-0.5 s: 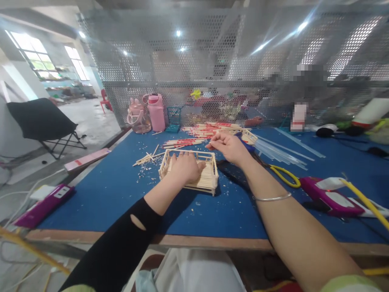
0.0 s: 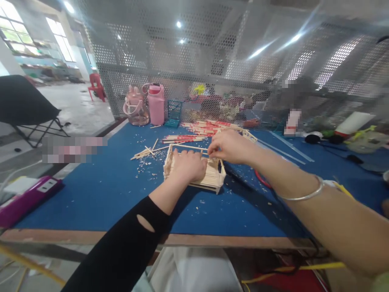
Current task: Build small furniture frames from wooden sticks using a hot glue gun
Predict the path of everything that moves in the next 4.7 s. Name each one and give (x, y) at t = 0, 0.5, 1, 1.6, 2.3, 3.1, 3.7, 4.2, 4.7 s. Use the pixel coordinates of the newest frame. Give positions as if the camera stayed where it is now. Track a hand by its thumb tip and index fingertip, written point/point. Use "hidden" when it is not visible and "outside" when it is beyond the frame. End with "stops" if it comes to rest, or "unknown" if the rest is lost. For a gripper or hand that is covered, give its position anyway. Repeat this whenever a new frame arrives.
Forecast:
wooden stick bed frame with railings: (195, 170) (196, 170) (202, 187) (204, 182) stops
left hand: (206, 159)/(198, 158) (201, 160)/(198, 161) (185, 202)/(176, 189) (208, 174)/(209, 173) (215, 171)/(216, 178) (217, 172)/(219, 174) stops
right hand: (212, 155)/(210, 158) (214, 153)/(216, 155) (229, 170)/(236, 171) (220, 172)/(223, 172) (219, 174)/(221, 173) (220, 171)/(220, 170) (219, 173)/(218, 173) stops

